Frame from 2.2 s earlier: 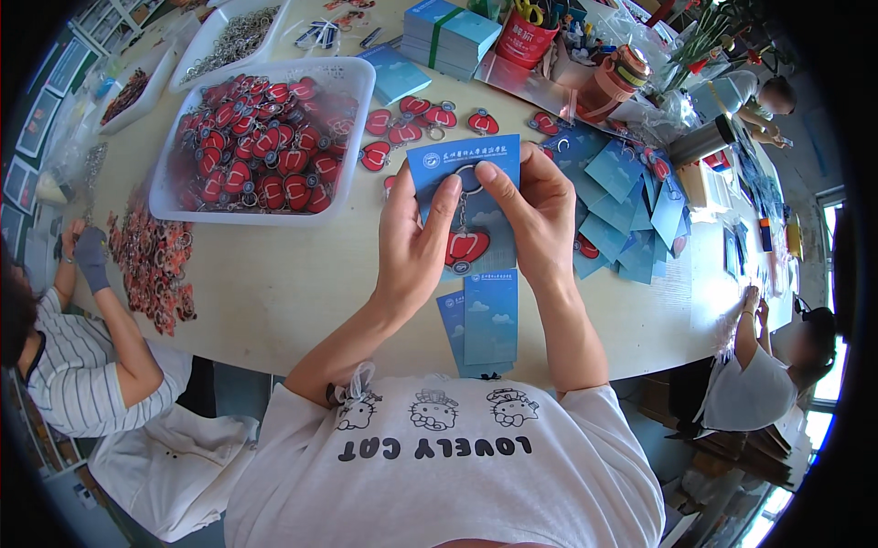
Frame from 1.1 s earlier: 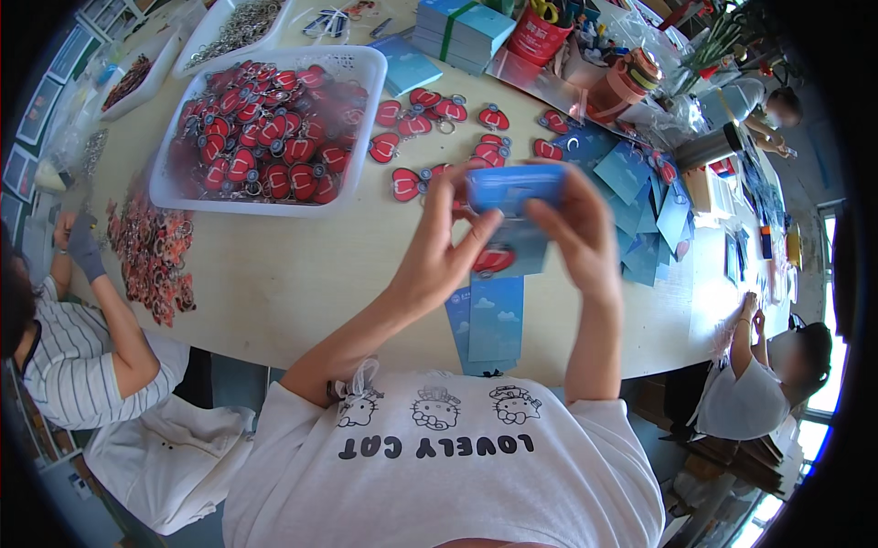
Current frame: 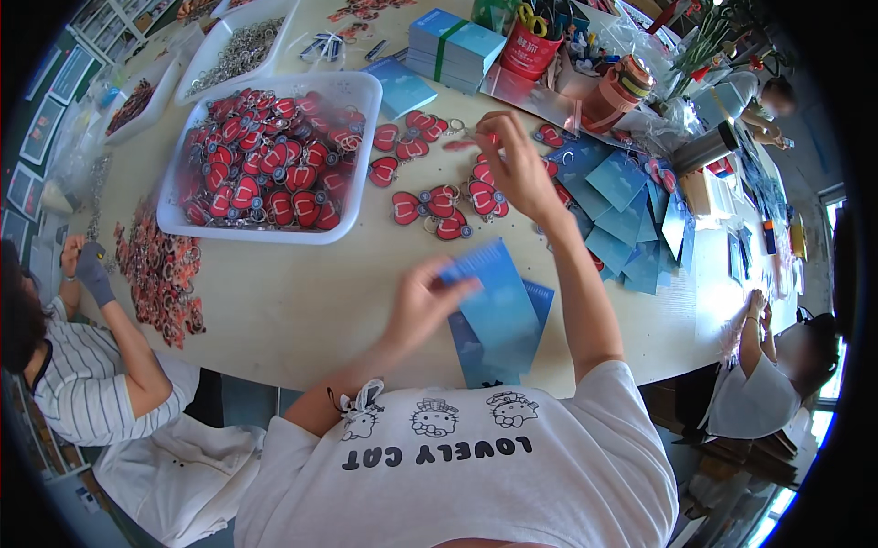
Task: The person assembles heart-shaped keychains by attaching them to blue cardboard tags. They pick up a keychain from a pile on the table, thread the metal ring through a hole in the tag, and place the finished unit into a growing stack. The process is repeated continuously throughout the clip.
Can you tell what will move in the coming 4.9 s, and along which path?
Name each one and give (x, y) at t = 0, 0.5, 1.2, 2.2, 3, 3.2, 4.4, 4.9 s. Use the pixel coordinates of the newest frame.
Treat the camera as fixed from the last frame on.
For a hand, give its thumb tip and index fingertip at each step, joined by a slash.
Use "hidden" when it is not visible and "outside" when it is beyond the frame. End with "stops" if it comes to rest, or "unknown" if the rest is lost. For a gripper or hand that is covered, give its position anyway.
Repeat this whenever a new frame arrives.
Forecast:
blue cardboard tag: (494, 295) (471, 201) (482, 222) hidden hidden hidden hidden hidden
red heart keychain: (466, 144) (460, 228) (476, 266) hidden hidden hidden hidden hidden
blue cardboard tag: (532, 315) (532, 315) (532, 315) (530, 257) (513, 238) (518, 241) (514, 210) (526, 233)
red heart keychain: (491, 138) (491, 138) (491, 138) (477, 120) (551, 286) (536, 284) (505, 238) (512, 269)
left hand: (476, 283)/(468, 276) (457, 190)/(452, 175) (462, 202)/(456, 171) (527, 296)/(515, 237) (496, 264)/(491, 207) (499, 257)/(492, 211) (500, 206)/(503, 188) (509, 244)/(484, 189)
right hand: (482, 144)/(485, 135) (489, 189)/(498, 182) (495, 205)/(517, 152) (461, 132)/(466, 122) (579, 256)/(565, 261) (567, 253)/(554, 255) (533, 200)/(553, 179) (549, 221)/(560, 191)

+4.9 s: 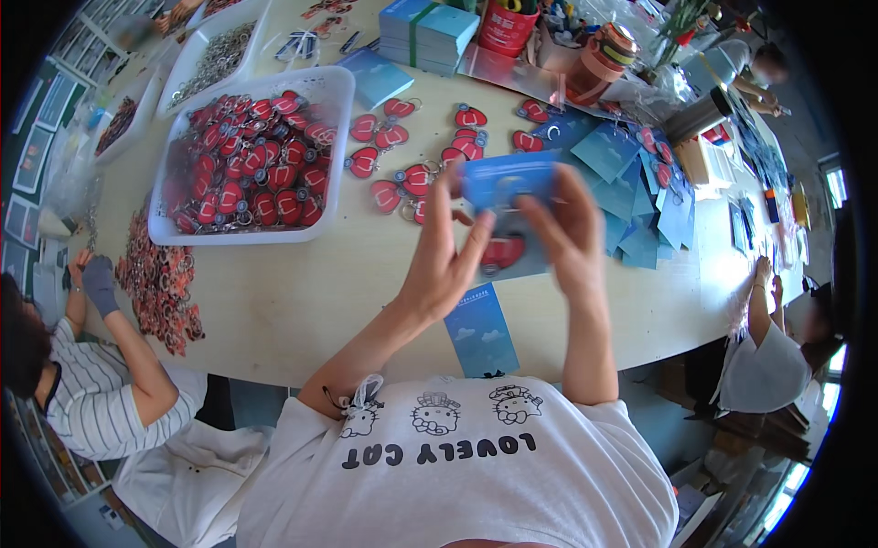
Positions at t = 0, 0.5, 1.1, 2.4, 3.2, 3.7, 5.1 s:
blue cardboard tag: (480, 332) (490, 333) (488, 331) (467, 225) hidden hidden hidden
red heart keychain: hidden hidden (473, 168) (472, 266) hidden hidden hidden
small stack of blue tags: (377, 78) (377, 78) (377, 78) (377, 78) (377, 78) (377, 78) (481, 305)
left hand: (494, 225)/(465, 170) (487, 345)/(477, 304) (490, 327)/(480, 296) (461, 209)/(448, 178) (425, 194)/(418, 174) (423, 171)/(389, 140) (468, 283)/(474, 256)
right hand: (535, 199)/(544, 167) (545, 165)/(551, 139) (481, 155)/(480, 155) (478, 206)/(491, 164) (495, 157)/(497, 124) (398, 109)/(413, 82) (505, 294)/(527, 232)

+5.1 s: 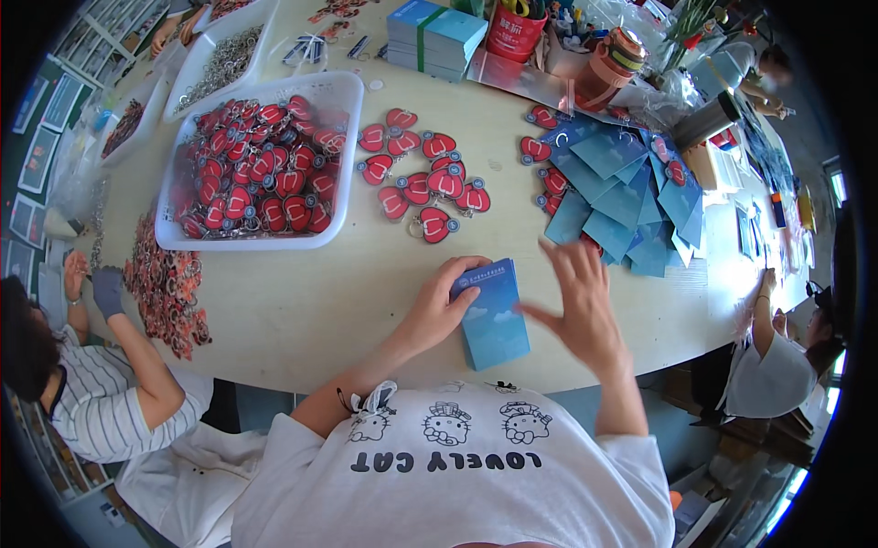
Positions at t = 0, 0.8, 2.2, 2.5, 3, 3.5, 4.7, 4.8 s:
bunch of red heart keychains: hidden (306, 166) (414, 131) (433, 138) (434, 146) (432, 149) (488, 167) (490, 167)
pile of blue tags with keychains: (620, 189) (620, 189) (620, 189) (639, 197) (656, 197) (659, 201) (647, 210) (647, 210)
left hand: (479, 291)/(485, 264) (327, 231)/(280, 144) (430, 157)/(415, 117) (430, 156)/(412, 130) (427, 157)/(411, 136) (461, 230)/(437, 157) (482, 146)/(471, 110) (470, 197)/(461, 155)
right hand: (516, 303)/(539, 241) (334, 184)/(292, 111) (430, 154)/(441, 99) (515, 125)/(520, 108) (588, 152)/(585, 138) (604, 161)/(602, 147) (535, 167)/(537, 141) (538, 196)/(539, 168)

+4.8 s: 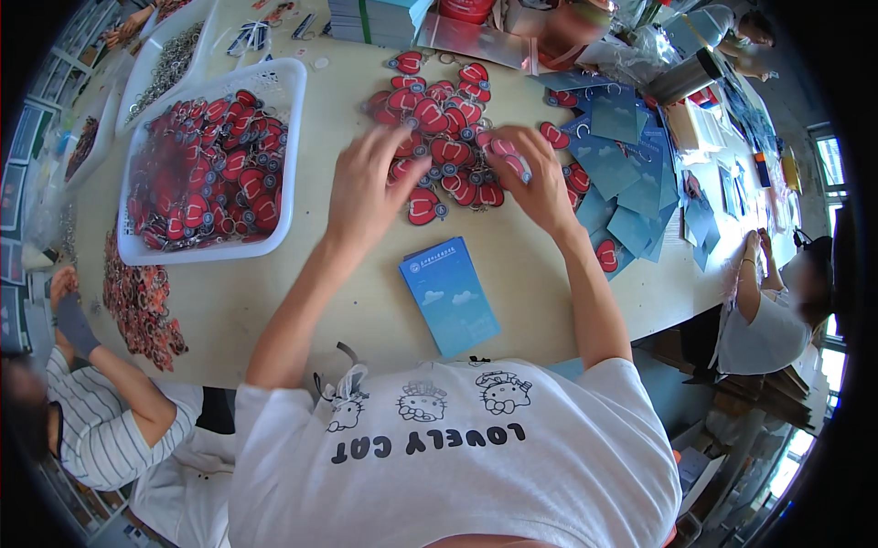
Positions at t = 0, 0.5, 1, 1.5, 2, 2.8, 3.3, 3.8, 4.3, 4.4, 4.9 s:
small stack of blue tags: (449, 297) (454, 289) (451, 287) (464, 285) stops
blue cardboard tag: hidden hidden (446, 279) (399, 173) (434, 275) (456, 138) (452, 157) (512, 162) hidden hidden hidden
red heart keychain: hidden hidden hidden hidden (490, 191) (467, 182) (453, 191) (481, 197) hidden hidden hidden
blue cardboard tag: hidden hidden hidden hidden hidden (412, 289) (412, 289) (412, 289) (421, 291) (414, 285) (417, 177)
red heart keychain: hidden hidden hidden hidden hidden hidden hidden hidden (506, 189) (506, 190) (510, 152)
left hand: (421, 172)/(406, 128) (454, 280)/(434, 232) (444, 263)/(416, 226) (384, 160)/(378, 140) (429, 246)/(428, 234) (440, 130)/(446, 108) (433, 131)/(446, 118) (454, 175)/(440, 134) (410, 273)/(390, 250) (404, 265)/(388, 252) (403, 129)/(397, 149)
right hand: (496, 162)/(494, 132) (461, 266)/(473, 222) (496, 176)/(498, 163) (528, 169)/(528, 154) (499, 195)/(503, 188) (477, 131)/(493, 123) (472, 130)/(509, 91) (536, 147)/(550, 115) (525, 184)/(528, 164) (498, 196)/(497, 179) (501, 178)/(508, 165)

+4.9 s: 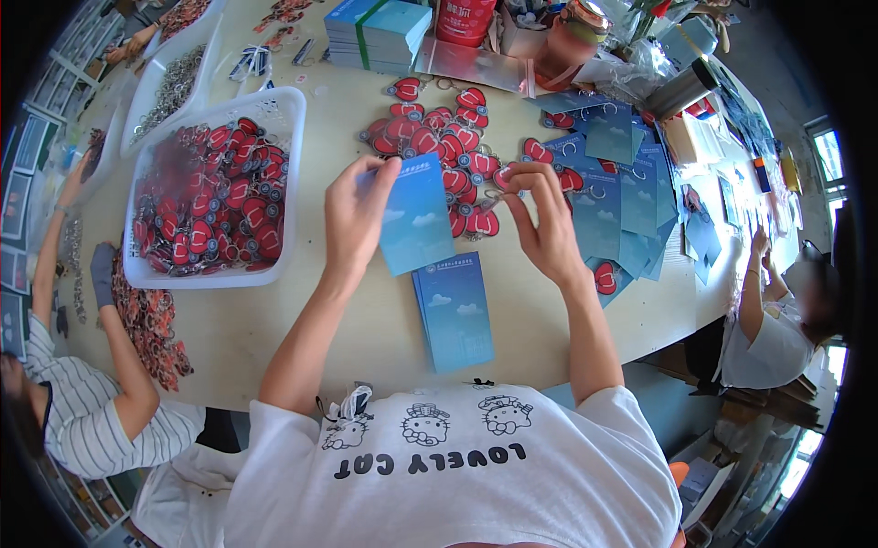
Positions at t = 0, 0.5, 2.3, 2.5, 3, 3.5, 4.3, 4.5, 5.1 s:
blue cardboard tag: (412, 214) (482, 219) (615, 230) (615, 230) (615, 230) hidden hidden hidden hidden
red heart keychain: (505, 179) (501, 235) (597, 205) (597, 205) hidden hidden hidden hidden hidden
blue cardboard tag: (454, 310) (454, 310) (454, 311) (453, 313) (445, 313) (392, 260) (406, 150) (450, 171) (462, 192)
red heart keychain: hidden hidden hidden hidden hidden (486, 194) (461, 148) (459, 211) (466, 237)
left hand: (398, 161)/(393, 181) (483, 206)/(468, 179) (442, 300)/(418, 256) (434, 292)/(414, 271) (420, 281)/(423, 271) (349, 232)/(356, 222) (370, 134)/(381, 127) (421, 140)/(434, 135) (448, 173)/(443, 141)
right hand: (497, 206)/(503, 193) (491, 191)/(500, 182) (625, 210)/(656, 185) (504, 243)/(500, 219) (496, 163)/(502, 148) (505, 194)/(504, 179) (504, 145)/(508, 142) (483, 147)/(491, 140) (478, 178)/(510, 118)

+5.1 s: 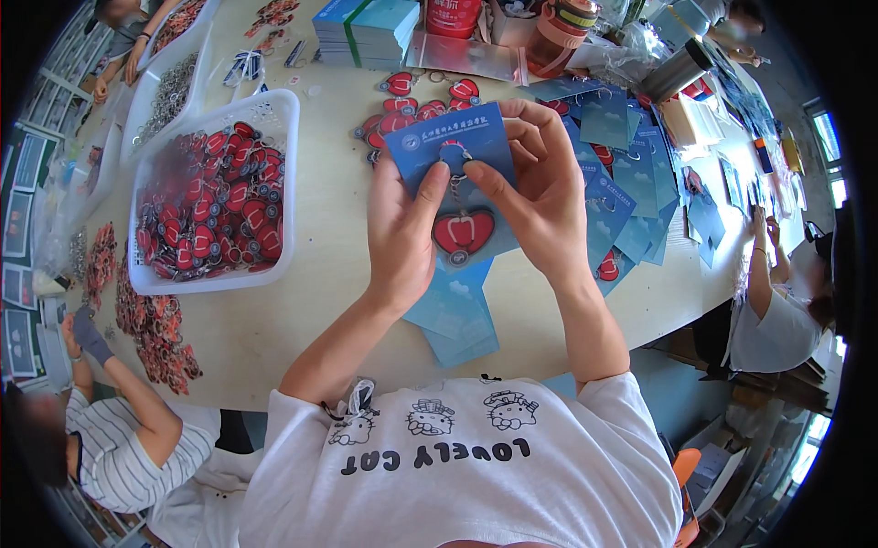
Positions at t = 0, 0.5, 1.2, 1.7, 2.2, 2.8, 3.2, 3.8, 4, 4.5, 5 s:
blue cardboard tag: (456, 182) (637, 183) hidden hidden hidden hidden hidden hidden hidden hidden hidden
red heart keychain: (462, 227) (616, 200) hidden hidden hidden hidden hidden hidden hidden hidden hidden
blue cardboard tag: (447, 295) (454, 276) (396, 210) (464, 193) (455, 188) (630, 190) (613, 218) stops
red heart keychain: (517, 207) (517, 207) (509, 191) (469, 220) (462, 228) (595, 179) stops
blue cardboard tag: hidden hidden (448, 306) (448, 306) (448, 306) (439, 293) (444, 297) (381, 245) (370, 199) (446, 189) (444, 194)
red heart keychain: hidden hidden hidden hidden hidden (455, 217) (456, 218) (454, 215) (479, 222) (457, 229) (449, 237)
left hand: (442, 164)/(436, 133) (454, 268)/(424, 234) (388, 198)/(385, 184) (453, 185)/(448, 165) (443, 181)/(442, 153) (415, 267)/(390, 248) (419, 278)/(418, 272) (346, 234)/(351, 223) (347, 186)/(350, 178) (439, 188)/(437, 167) (432, 183)/(433, 154)
right hand: (471, 167)/(501, 106) (645, 172)/(669, 150) (519, 187)/(517, 165) (475, 166)/(484, 160) (471, 170)/(497, 127) (643, 176)/(670, 159) (463, 225)/(460, 208) (476, 195)/(480, 187) (495, 185)/(496, 181) (470, 178)/(482, 170) (470, 182)/(500, 125)

